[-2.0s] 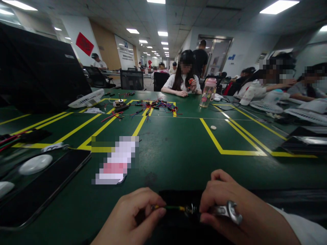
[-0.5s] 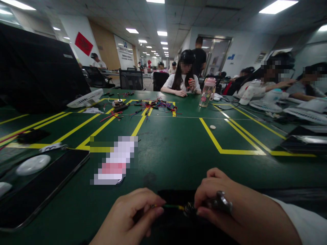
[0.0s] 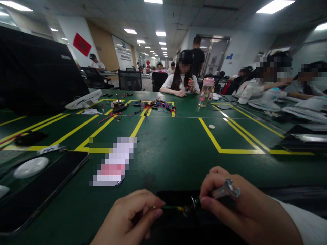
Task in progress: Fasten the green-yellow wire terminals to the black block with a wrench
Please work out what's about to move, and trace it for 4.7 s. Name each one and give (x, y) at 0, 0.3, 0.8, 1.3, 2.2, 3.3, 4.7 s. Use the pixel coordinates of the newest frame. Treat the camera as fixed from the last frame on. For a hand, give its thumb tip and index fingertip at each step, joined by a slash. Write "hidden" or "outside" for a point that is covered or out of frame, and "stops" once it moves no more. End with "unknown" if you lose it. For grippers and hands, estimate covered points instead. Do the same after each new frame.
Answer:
silver open-end wrench: (217, 194) (213, 202) (212, 209) (218, 193) (213, 210) (213, 204) (214, 202)
right hand: (206, 198)/(203, 204) (202, 206)/(201, 211) (203, 210)/(202, 218) (206, 202)/(204, 207) (205, 215)/(201, 220) (204, 206)/(200, 214) (203, 207)/(201, 212)

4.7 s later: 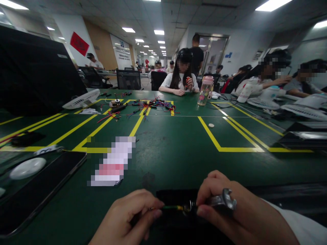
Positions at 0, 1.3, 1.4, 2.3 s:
right hand: (203, 206)/(201, 211) (202, 210)/(203, 215) (200, 213)/(200, 216) (205, 200)/(203, 208)

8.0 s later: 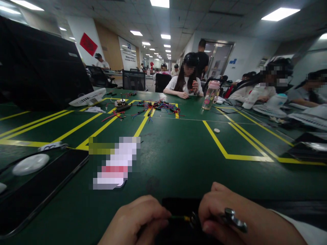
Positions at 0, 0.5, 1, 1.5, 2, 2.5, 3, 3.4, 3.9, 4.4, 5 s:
silver open-end wrench: (221, 218) (225, 215) (222, 222) (221, 217) (234, 215) (225, 215) (235, 200) (226, 216) (223, 215) (228, 212) (223, 216)
right hand: (208, 219)/(207, 233) (204, 214)/(210, 225) (199, 222)/(206, 233) (205, 220)/(204, 228) (221, 218)/(219, 227) (216, 219)/(211, 225) (219, 204)/(221, 214) (214, 217)/(215, 225) (215, 222)/(212, 228) (216, 216)/(220, 224) (216, 222)/(212, 228)

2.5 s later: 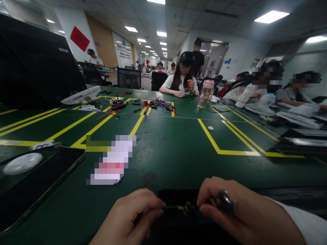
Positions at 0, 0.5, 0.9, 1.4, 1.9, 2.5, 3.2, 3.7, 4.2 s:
silver open-end wrench: (214, 202) (222, 188) (215, 202) (212, 202) (217, 199) (212, 202) (216, 198) (212, 200) (219, 185)
right hand: (206, 205)/(202, 211) (208, 192)/(210, 200) (205, 203)/(205, 211) (205, 208)/(202, 213) (205, 203)/(209, 209) (205, 208)/(202, 213) (203, 202)/(207, 209) (204, 205)/(201, 212) (205, 190)/(208, 200)

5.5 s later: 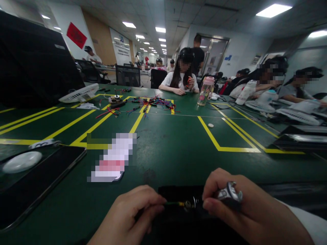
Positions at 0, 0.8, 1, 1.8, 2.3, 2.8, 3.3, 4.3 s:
silver open-end wrench: (220, 195) (213, 199) (220, 187) (213, 197) (221, 184) (215, 198) stops
right hand: (204, 197)/(208, 206) (202, 202)/(202, 213) (205, 194)/(207, 203) (203, 201)/(201, 210) (205, 190)/(206, 198) (203, 201)/(203, 208) (200, 201)/(201, 212) (204, 201)/(202, 209)

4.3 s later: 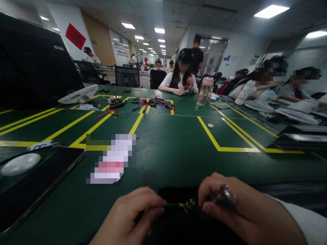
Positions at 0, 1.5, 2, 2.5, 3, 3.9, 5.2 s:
silver open-end wrench: (215, 197) (214, 199) (222, 193) (213, 202) (212, 197) (212, 198) (212, 200)
right hand: (205, 202)/(203, 210) (205, 202)/(200, 211) (207, 197)/(207, 205) (203, 206)/(201, 214) (204, 201)/(202, 214) (203, 203)/(199, 211) (204, 206)/(202, 216)

